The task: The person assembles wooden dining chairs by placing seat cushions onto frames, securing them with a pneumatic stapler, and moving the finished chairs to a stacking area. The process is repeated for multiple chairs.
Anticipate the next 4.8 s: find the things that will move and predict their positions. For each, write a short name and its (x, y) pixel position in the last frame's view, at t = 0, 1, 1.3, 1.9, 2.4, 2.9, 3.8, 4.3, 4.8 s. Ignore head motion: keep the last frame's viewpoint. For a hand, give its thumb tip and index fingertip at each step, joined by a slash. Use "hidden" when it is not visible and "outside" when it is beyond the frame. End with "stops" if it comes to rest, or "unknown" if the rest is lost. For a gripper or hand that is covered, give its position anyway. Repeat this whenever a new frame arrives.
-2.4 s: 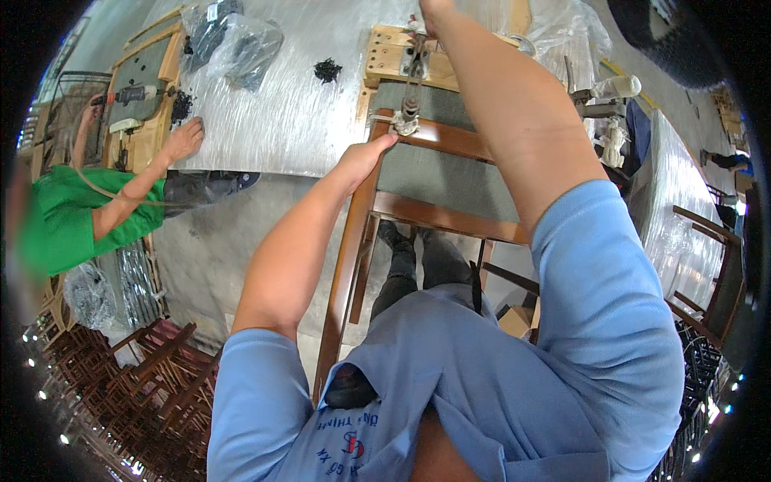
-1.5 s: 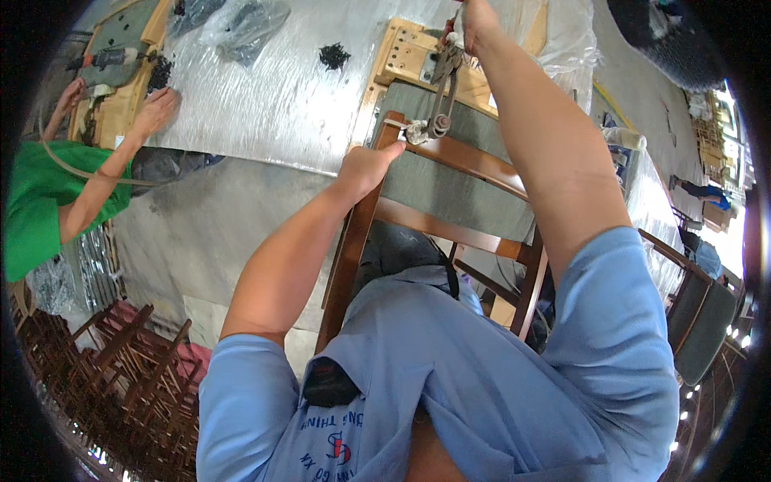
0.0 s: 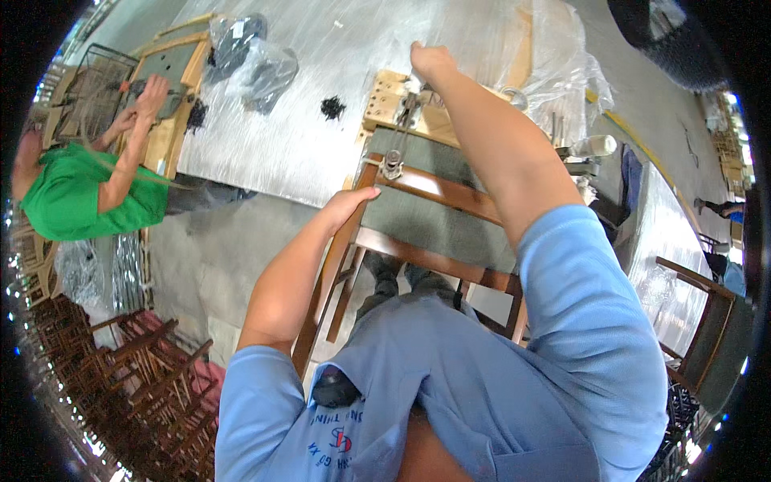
metal toggle clamp with white wrapped handle: (578, 157) (555, 167) (548, 168) (542, 162) (556, 166) stops
handful of small black screws: (331, 111) (331, 111) (331, 111) (331, 111) (331, 111) (331, 111) (331, 111) (329, 115) (310, 134)
left hand: (376, 193)/(373, 200) (369, 190)/(358, 197) (366, 190)/(357, 199) (347, 174)/(337, 186) (382, 195)/(361, 203) (365, 202)/(355, 213) (370, 197)/(353, 210) (338, 122)/(327, 114) (303, 129)/(307, 132)
right hand: (411, 48)/(433, 57) (557, 90)/(550, 108) (550, 95)/(545, 106) (547, 93)/(547, 107) (521, 244)/(525, 252) (511, 258)/(510, 267) (514, 257)/(516, 262) (519, 254)/(521, 259) (518, 255)/(520, 257)

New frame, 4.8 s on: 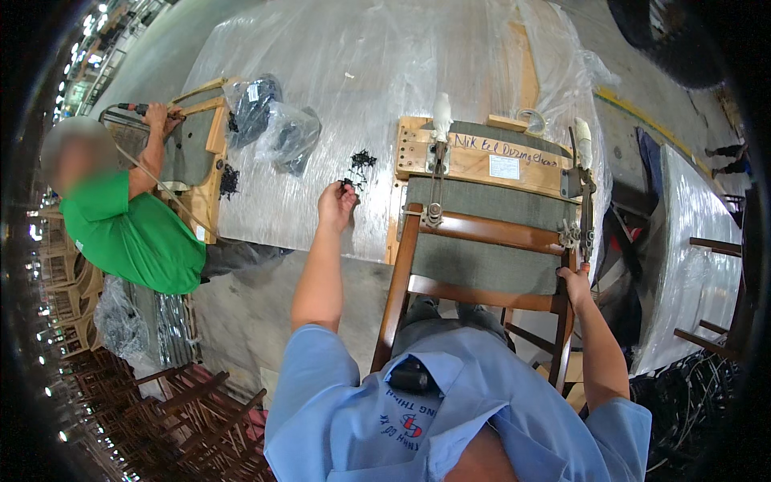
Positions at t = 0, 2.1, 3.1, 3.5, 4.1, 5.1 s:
pneumatic screwdriver with long bit: hidden (597, 275) (505, 387) (495, 376) (500, 376) (517, 366)
handful of small black screws: (346, 187) (446, 288) (485, 294) (486, 285) (489, 288) hidden
left hand: (337, 182)/(342, 183) (442, 267)/(444, 266) (484, 278)/(481, 283) (478, 267)/(477, 273) (482, 273)/(482, 277) (492, 294)/(489, 298)
right hand: (560, 272)/(563, 273) (591, 278)/(584, 267) (499, 398)/(492, 395) (492, 386)/(476, 384) (495, 390)/(481, 386) (503, 385)/(499, 362)

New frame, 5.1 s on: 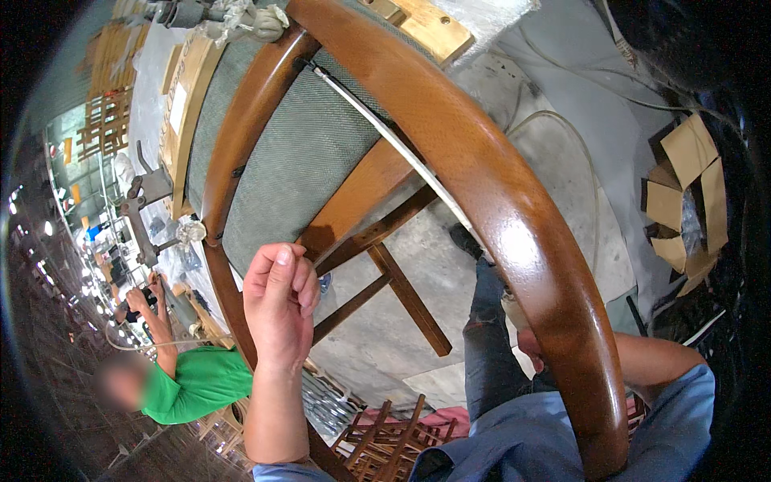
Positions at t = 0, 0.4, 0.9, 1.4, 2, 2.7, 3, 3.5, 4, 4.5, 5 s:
pneumatic screwdriver with long bit: (516, 307) (526, 308) (522, 313) (521, 313) (518, 295) (475, 356) (447, 368) (447, 369) (445, 374) (423, 353) (415, 349)
left hand: (280, 250)/(299, 252) (289, 250)/(306, 252) (297, 252)/(314, 253) (299, 255)/(315, 257) (306, 251)/(322, 235) (276, 199)/(282, 179) (259, 207)/(261, 188) (248, 221)/(249, 201) (254, 219)/(255, 198) (257, 222)/(262, 202) (261, 226)/(268, 204)
right hand: (519, 355)/(501, 299) (525, 331)/(514, 318) (517, 334)/(507, 334) (521, 343)/(506, 333) (509, 335)/(506, 325) (469, 376)/(467, 353) (442, 391)/(442, 370) (444, 393)/(443, 378) (442, 396)/(440, 381) (416, 377)/(417, 361) (409, 371)/(408, 356)

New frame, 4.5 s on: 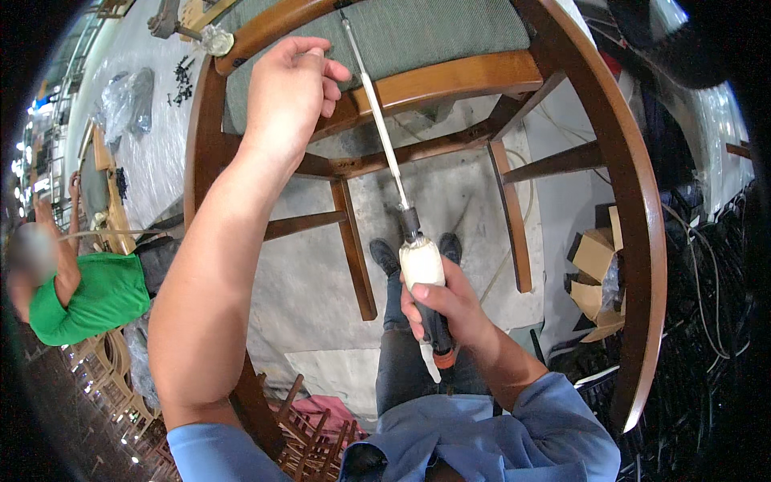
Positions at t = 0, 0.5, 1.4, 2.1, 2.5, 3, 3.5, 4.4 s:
pneumatic screwdriver with long bit: (422, 265) (419, 255) (417, 245) (412, 234) (422, 249) (424, 286) (440, 293) (343, 280)
left hand: (324, 53)/(329, 46) (328, 57)/(338, 49) (320, 50)/(328, 37) (320, 45)/(326, 33) (294, 34)/(299, 24) (307, 30)/(314, 14) (331, 26)/(335, 16) (387, 95)/(388, 44)
right hand: (414, 288)/(403, 280) (414, 275)/(399, 269) (406, 264)/(398, 264) (399, 254)/(396, 256) (407, 273)/(406, 258) (414, 312)/(408, 292) (448, 313)/(420, 305) (329, 288)/(330, 281)

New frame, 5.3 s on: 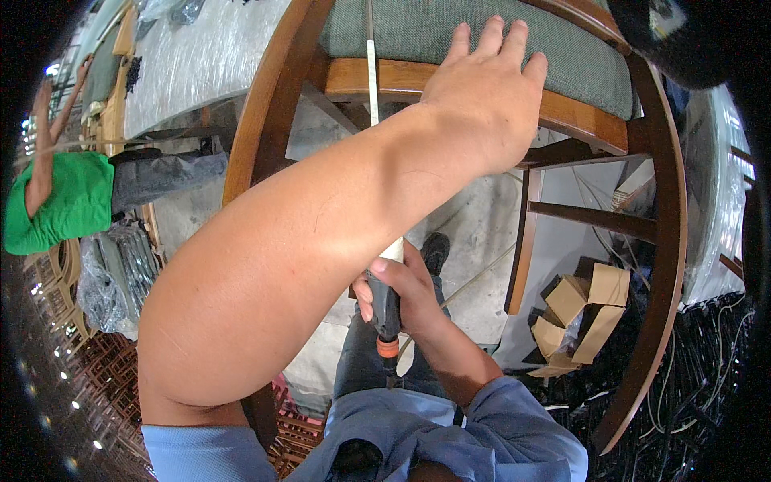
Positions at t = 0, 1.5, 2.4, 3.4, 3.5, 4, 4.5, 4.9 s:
wooden chair with green padded backrest: (488, 87) (488, 87) (488, 87) (488, 87) (488, 87) (488, 87) (490, 51) (498, 37)
pneumatic screwdriver with long bit: (387, 259) (463, 323) (645, 61) stops
left hand: (510, 98)/(531, 52) (495, 134)/(520, 60) (519, 155)/(515, 87) outside outside unknown
right hand: (370, 259)/(362, 248) (448, 330)/(449, 316) (626, 59)/(638, 76) unknown

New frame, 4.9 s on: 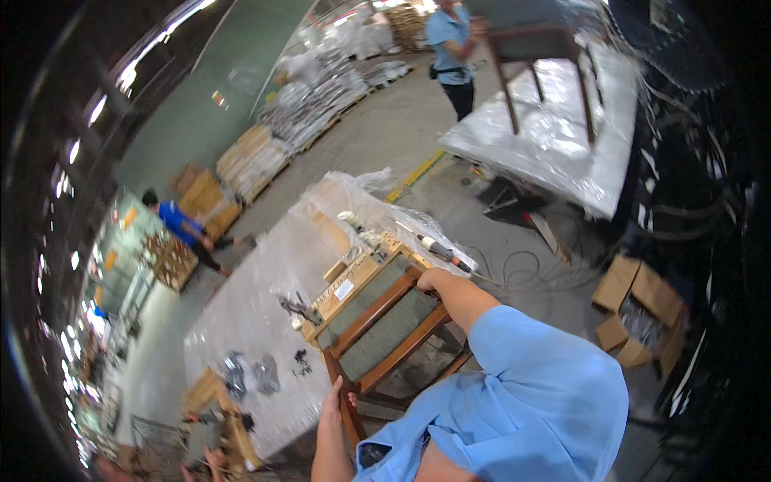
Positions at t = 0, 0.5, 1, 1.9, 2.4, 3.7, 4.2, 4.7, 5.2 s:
wooden chair with green padded backrest: (388, 331) (449, 398) (537, 430) (683, 100) (617, 51) (553, 54) (558, 49) stops
left hand: (337, 378)/(348, 390) (392, 448)/(398, 456) (466, 468)/(460, 465) (617, 157)/(599, 100) (581, 88)/(576, 59) (534, 243)/(526, 251) (556, 334)/(558, 346) (509, 443)/(512, 442) (489, 444)/(492, 443)
right hand: (422, 293)/(427, 295) (489, 345)/(492, 350) (584, 415)/(586, 419) unknown

